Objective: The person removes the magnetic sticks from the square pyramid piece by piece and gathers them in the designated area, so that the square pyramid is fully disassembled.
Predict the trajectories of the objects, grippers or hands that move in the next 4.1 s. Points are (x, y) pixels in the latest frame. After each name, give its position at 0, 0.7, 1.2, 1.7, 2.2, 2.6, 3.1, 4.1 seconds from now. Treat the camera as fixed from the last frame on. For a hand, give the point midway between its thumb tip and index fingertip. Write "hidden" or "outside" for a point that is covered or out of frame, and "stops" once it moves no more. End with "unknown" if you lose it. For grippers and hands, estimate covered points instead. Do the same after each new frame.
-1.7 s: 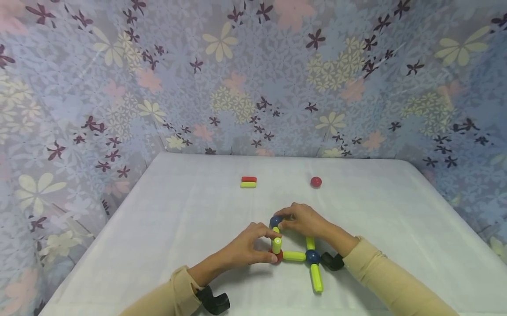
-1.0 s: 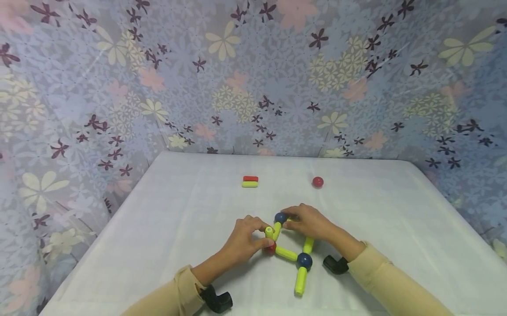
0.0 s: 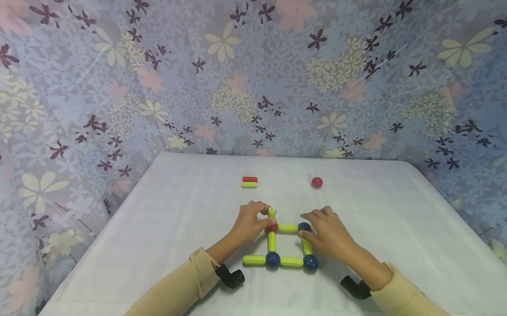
yellow magnetic stick: (272, 216) (271, 216) (263, 223) (262, 225) (262, 226) (261, 225) (247, 197) (249, 184)
left hand: (281, 216) (280, 217) (272, 223) (270, 225) (270, 226) (268, 224) (255, 197) (255, 184)
right hand: (306, 225) (291, 228) (297, 229) (291, 226) (282, 227) (283, 227) (282, 226) (290, 227)

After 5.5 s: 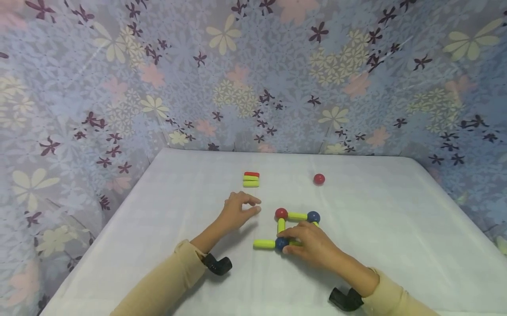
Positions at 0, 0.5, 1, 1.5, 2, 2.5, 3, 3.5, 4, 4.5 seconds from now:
yellow magnetic stick: (265, 244) (264, 238) (264, 238) (249, 212) (251, 193) (251, 186) stops
left hand: (266, 205) (273, 237) (272, 237) (258, 211) (259, 192) (259, 186) (259, 186) (260, 187) (283, 241) (286, 243)
right hand: (287, 244) (286, 238) (286, 238) (286, 238) (286, 238) (287, 239) (302, 240) (304, 242) (298, 245) (297, 246)

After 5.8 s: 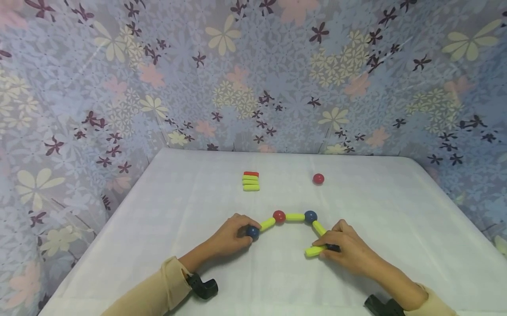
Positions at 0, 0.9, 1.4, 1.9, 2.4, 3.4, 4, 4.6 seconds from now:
blue magnetic ball: (252, 232) (265, 236) (262, 233) (263, 235) (269, 198) (280, 179) (282, 178) (283, 177)
yellow magnetic stick: (267, 225) (277, 229) (280, 233) (280, 236) (280, 233) (290, 230) (290, 227) (290, 224)
red magnetic ball: (279, 217) (288, 222) (294, 232) (296, 233) (294, 232) (308, 224) stops
yellow magnetic stick: (315, 251) (325, 256) (338, 271) (349, 260) stops
yellow magnetic stick: (295, 217) hidden hidden hidden hidden hidden (325, 219) (324, 218)
blue magnetic ball: (311, 217) (321, 217) (330, 230) (336, 227) (336, 227) (336, 227) hidden hidden
yellow magnetic stick: (319, 228) (334, 229) (342, 240) stops
blue magnetic ball: (333, 248) (349, 242) (361, 256) (363, 257) (363, 257) hidden hidden hidden
left hand: (262, 233) (278, 236) (274, 233) (274, 234) (279, 198) (288, 177) (289, 174) (294, 222)
right hand: (321, 249) (284, 224) (291, 235) (292, 236) (291, 235) (306, 224) (312, 225) (311, 225)

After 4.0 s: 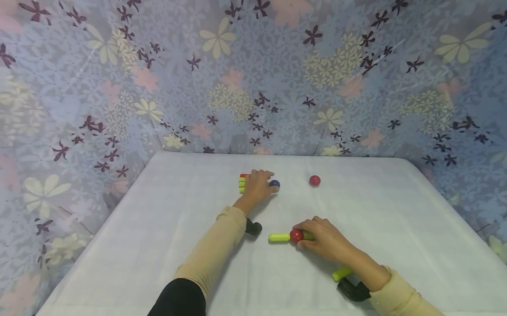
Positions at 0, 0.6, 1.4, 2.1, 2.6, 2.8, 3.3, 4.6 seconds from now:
yellow magnetic stick: (279, 238) (278, 235) (278, 234) (228, 189) (223, 178) stops
red magnetic ball: (296, 235) (295, 234) (295, 233) (295, 233) (295, 234) (295, 235) (290, 235) (267, 233)
yellow magnetic stick: (342, 274) (342, 274) (342, 274) (342, 274) (342, 274) (342, 274) (335, 273) (309, 276)
yellow magnetic stick: (308, 235) (308, 234) (307, 234) (308, 234) (308, 235) (310, 234) (307, 233) (284, 234)
blue magnetic ball: hidden hidden hidden hidden hidden hidden (322, 232) (299, 233)
blue magnetic ball: hidden hidden hidden hidden hidden hidden (351, 264) (327, 267)
left hand: (282, 181) (283, 233) (283, 234) (233, 189) (228, 177) (228, 177) (229, 173) (278, 234)
right hand: (302, 237) (300, 236) (299, 234) (300, 235) (300, 235) (307, 230) (315, 233) (294, 235)

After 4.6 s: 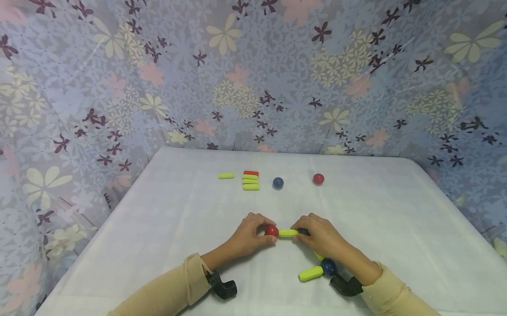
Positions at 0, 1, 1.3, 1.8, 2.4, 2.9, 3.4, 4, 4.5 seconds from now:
red magnetic ball: (272, 232) (288, 190) (292, 182) stops
yellow magnetic stick: (288, 233) (290, 234) (290, 235) (290, 235) (290, 235) (290, 235) (288, 233) (289, 234) (265, 214)
left hand: (282, 232) (298, 190) (301, 181) (298, 182) (298, 181) (292, 189) (292, 232) (294, 233) (269, 214)
right hand: (298, 234) (300, 235) (301, 236) (301, 236) (311, 232) stops

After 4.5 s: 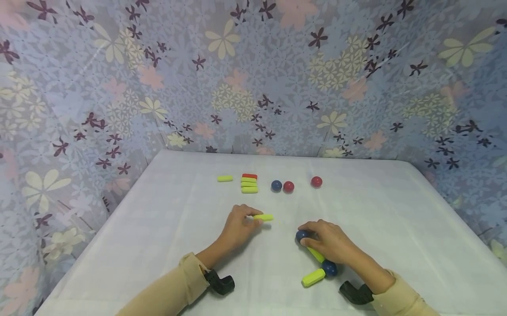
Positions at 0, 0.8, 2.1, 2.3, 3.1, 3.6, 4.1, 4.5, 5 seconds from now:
yellow magnetic stick: (314, 277) (314, 277) (317, 266) stops
yellow magnetic stick: (263, 217) (224, 183) stops
blue magnetic ball: (303, 236) (301, 237) (280, 244) (280, 244) (280, 243) (280, 244) (274, 230) (282, 202) (283, 192)
yellow magnetic stick: (316, 255) (316, 254) (298, 244) stops
blue magnetic ball: (330, 269) (330, 269) (313, 243) stops
left hand: (267, 217) (230, 182) (230, 181) (239, 186) (292, 242) (291, 243) (286, 230) (290, 201) (291, 191)
right hand: (306, 235) (305, 235) (305, 244) stops

